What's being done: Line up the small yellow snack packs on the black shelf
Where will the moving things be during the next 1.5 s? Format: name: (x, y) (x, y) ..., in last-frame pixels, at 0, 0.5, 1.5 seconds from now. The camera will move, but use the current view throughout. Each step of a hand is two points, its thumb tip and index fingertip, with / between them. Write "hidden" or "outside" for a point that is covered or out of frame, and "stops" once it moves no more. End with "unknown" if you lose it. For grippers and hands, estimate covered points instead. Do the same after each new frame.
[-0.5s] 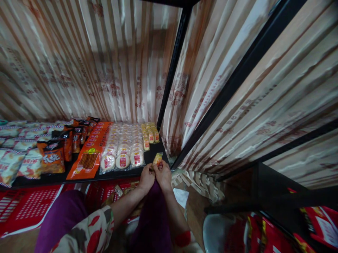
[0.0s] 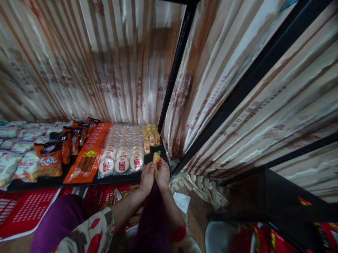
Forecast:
small yellow snack pack: (157, 158) (157, 153) (153, 143)
left hand: (151, 166)/(154, 163) (154, 160)/(156, 158) (153, 153)/(152, 149)
right hand: (156, 164)/(158, 159) (158, 161)/(159, 154) (155, 151)/(156, 145)

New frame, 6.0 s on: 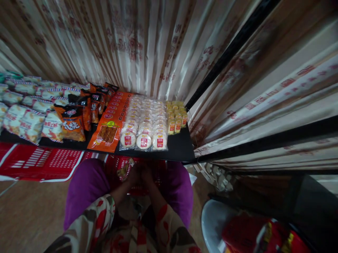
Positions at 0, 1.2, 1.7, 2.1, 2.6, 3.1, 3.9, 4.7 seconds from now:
small yellow snack pack: hidden (144, 172) (149, 174) (155, 174) (161, 172) (172, 167) (182, 148) (188, 133)
left hand: (143, 169)/(144, 167) (142, 170)/(143, 168) (146, 170)/(148, 170) (153, 169)/(152, 169) (158, 173)/(158, 169) (168, 170)/(169, 166) (179, 155)/(183, 150) (186, 141)/(186, 135)
right hand: (137, 166)/(138, 164) (148, 176)/(147, 166) (148, 178)/(147, 168) (152, 177)/(153, 169) (160, 177)/(161, 169) (171, 172)/(174, 164) (182, 156)/(185, 149) (188, 141)/(190, 135)

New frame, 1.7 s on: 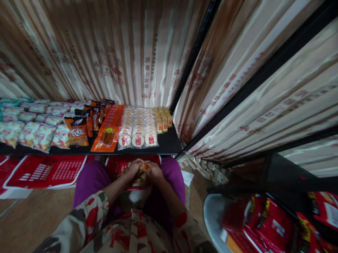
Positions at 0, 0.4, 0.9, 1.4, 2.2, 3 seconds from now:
small yellow snack pack: (145, 168) (150, 167) (154, 163) (163, 156) (169, 141) (173, 130)
left hand: (142, 165)/(144, 164) (148, 161)/(147, 162) (152, 163)/(152, 161) (159, 159)/(160, 156) (167, 147)/(170, 143) (172, 136)/(172, 132)
right hand: (144, 171)/(144, 164) (148, 170)/(149, 163) (154, 167)/(155, 162) (162, 161)/(164, 155) (170, 148)/(172, 142) (174, 136)/(176, 132)

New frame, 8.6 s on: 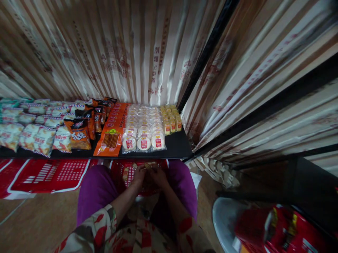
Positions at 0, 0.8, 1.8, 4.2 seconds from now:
small yellow snack pack: (151, 165) (165, 170) (176, 153) (168, 134)
left hand: (146, 170)/(147, 165) (160, 172)/(156, 169) (173, 162)/(172, 160) (178, 153)/(174, 143)
right hand: (150, 169)/(149, 169) (168, 163)/(167, 170) (175, 159)/(177, 156) unknown

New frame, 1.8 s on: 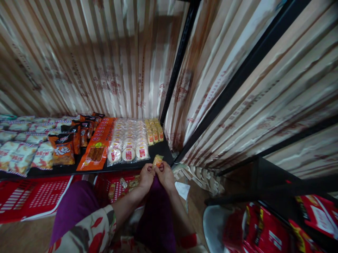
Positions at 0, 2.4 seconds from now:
small yellow snack pack: (157, 161) (151, 144)
left hand: (155, 169)/(154, 167) (159, 160)/(156, 151)

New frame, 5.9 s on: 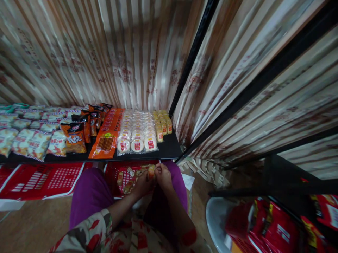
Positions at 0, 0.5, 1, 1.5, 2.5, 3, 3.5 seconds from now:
small yellow snack pack: (152, 171) (160, 165) (168, 156) (169, 149) (170, 138) (168, 133) (166, 132)
left hand: (152, 178)/(153, 173) (157, 170)/(160, 168) (163, 162)/(164, 158) (163, 156)/(166, 152) (168, 144)/(166, 141) (166, 143)/(164, 138) (166, 142)/(164, 138)
right hand: (157, 169)/(155, 167) (164, 164)/(164, 158) (167, 159)/(169, 153) (168, 153)/(173, 147) (170, 142)/(172, 138) (168, 137)/(170, 134) (166, 136)/(168, 131)

